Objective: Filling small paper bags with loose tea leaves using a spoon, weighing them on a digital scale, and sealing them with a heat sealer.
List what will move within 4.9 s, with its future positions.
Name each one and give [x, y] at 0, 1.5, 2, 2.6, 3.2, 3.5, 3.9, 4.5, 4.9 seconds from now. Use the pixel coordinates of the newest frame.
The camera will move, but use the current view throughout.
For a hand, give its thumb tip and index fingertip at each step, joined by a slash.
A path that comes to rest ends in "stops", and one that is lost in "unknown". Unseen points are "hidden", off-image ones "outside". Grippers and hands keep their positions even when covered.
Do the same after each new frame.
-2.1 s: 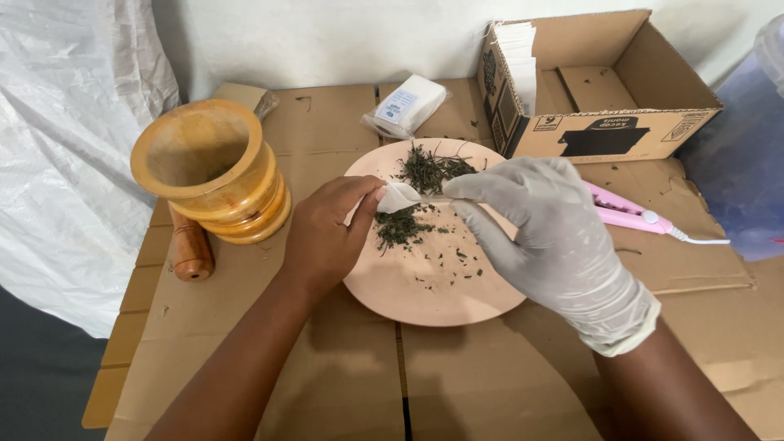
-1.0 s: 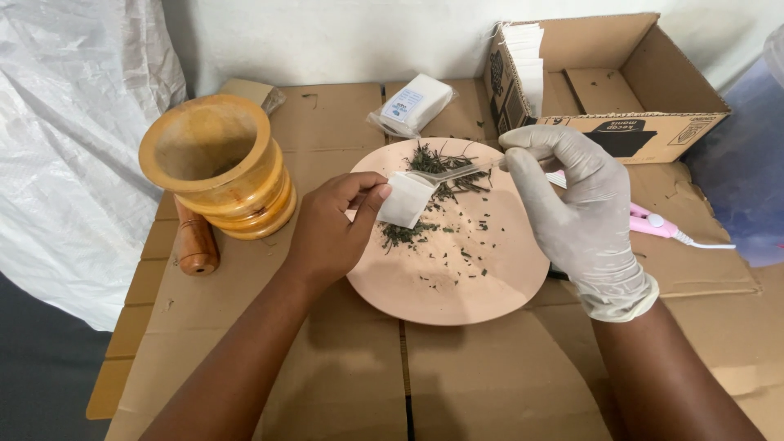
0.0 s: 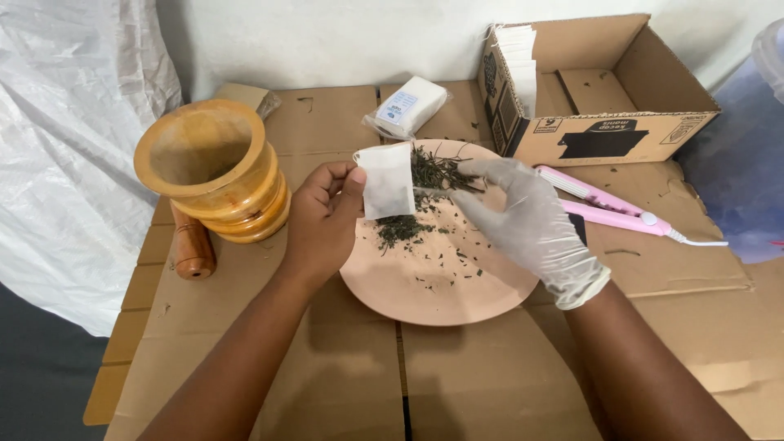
small white paper tea bag: [387, 180] [393, 200] [369, 181] [369, 179] [390, 169] [394, 179] stops
clear plastic spoon: [439, 192] [443, 202] [448, 150] [442, 170] [447, 170] [449, 181] [442, 187] [448, 180] [446, 182]
left hand: [354, 172]/[363, 174] [371, 205]/[382, 186] [351, 193]/[357, 176] [350, 192]/[355, 173] [367, 189]/[363, 160] stops
right hand: [451, 195]/[453, 164] [458, 220]/[453, 209] [494, 165]/[485, 157] [491, 173]/[476, 167] [478, 177]/[468, 172] [480, 185]/[472, 180] [468, 191]/[457, 186] [481, 186]/[472, 178] [478, 182]/[465, 181]

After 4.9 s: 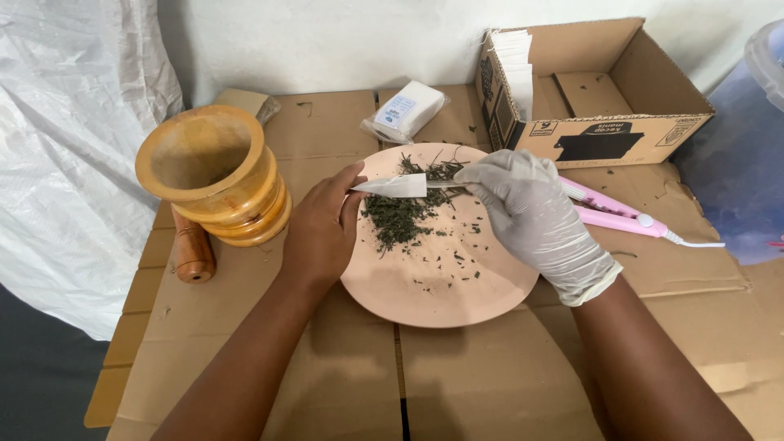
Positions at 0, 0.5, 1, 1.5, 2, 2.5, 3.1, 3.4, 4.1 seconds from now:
left hand: [362, 192]/[360, 164] [367, 195]/[369, 168] [365, 193]/[367, 169] [364, 187]/[369, 176] [362, 185]/[369, 178] [365, 190]/[363, 169] [374, 197]/[380, 187] [364, 189]/[373, 182] [363, 190]/[371, 181]

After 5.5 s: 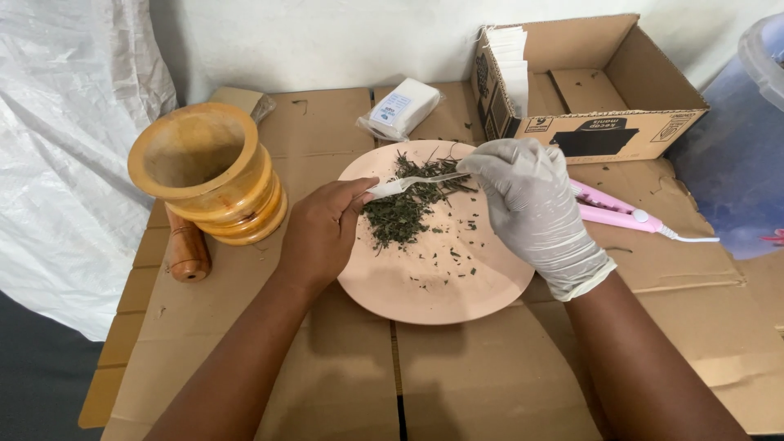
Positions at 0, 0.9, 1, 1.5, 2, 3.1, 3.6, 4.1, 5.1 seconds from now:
small white paper tea bag: [382, 189] [373, 186] [373, 186] [367, 182] [367, 182] [359, 165] [410, 196] [411, 203] [410, 206]
clear plastic spoon: [431, 179] [434, 172] [432, 171] [433, 170] [444, 150] [428, 195] hidden hidden hidden
left hand: [366, 192]/[376, 181] [357, 185]/[364, 174] [359, 186]/[365, 175] [355, 183]/[356, 173] [359, 186]/[356, 174] [354, 171]/[363, 172] [404, 198]/[406, 190] [397, 204]/[372, 178] [396, 208]/[393, 215]
right hand: [479, 171]/[465, 172] [489, 158]/[473, 165] [489, 158]/[470, 163] [488, 159]/[473, 163] [497, 160]/[480, 157] [461, 197]/[451, 188] [422, 192]/[417, 185] [428, 191]/[420, 180] [413, 204]/[410, 195]

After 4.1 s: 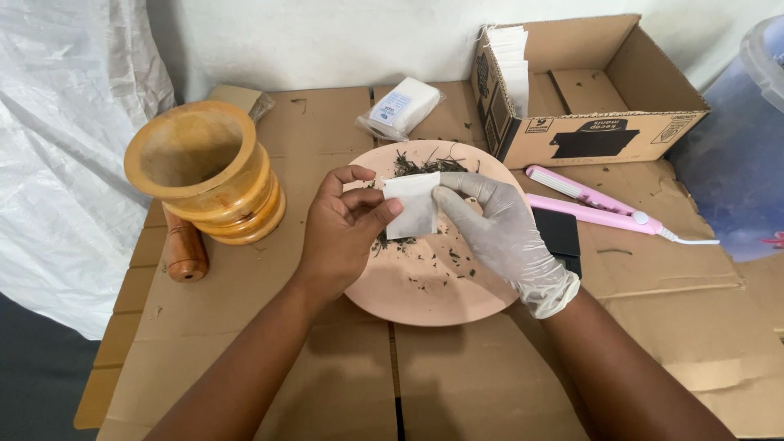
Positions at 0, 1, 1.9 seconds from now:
left hand: [396, 206]/[371, 179] [395, 209]/[393, 216] [400, 204]/[399, 194]
right hand: [428, 192]/[420, 182] [412, 205]/[409, 196] [409, 203]/[412, 199]

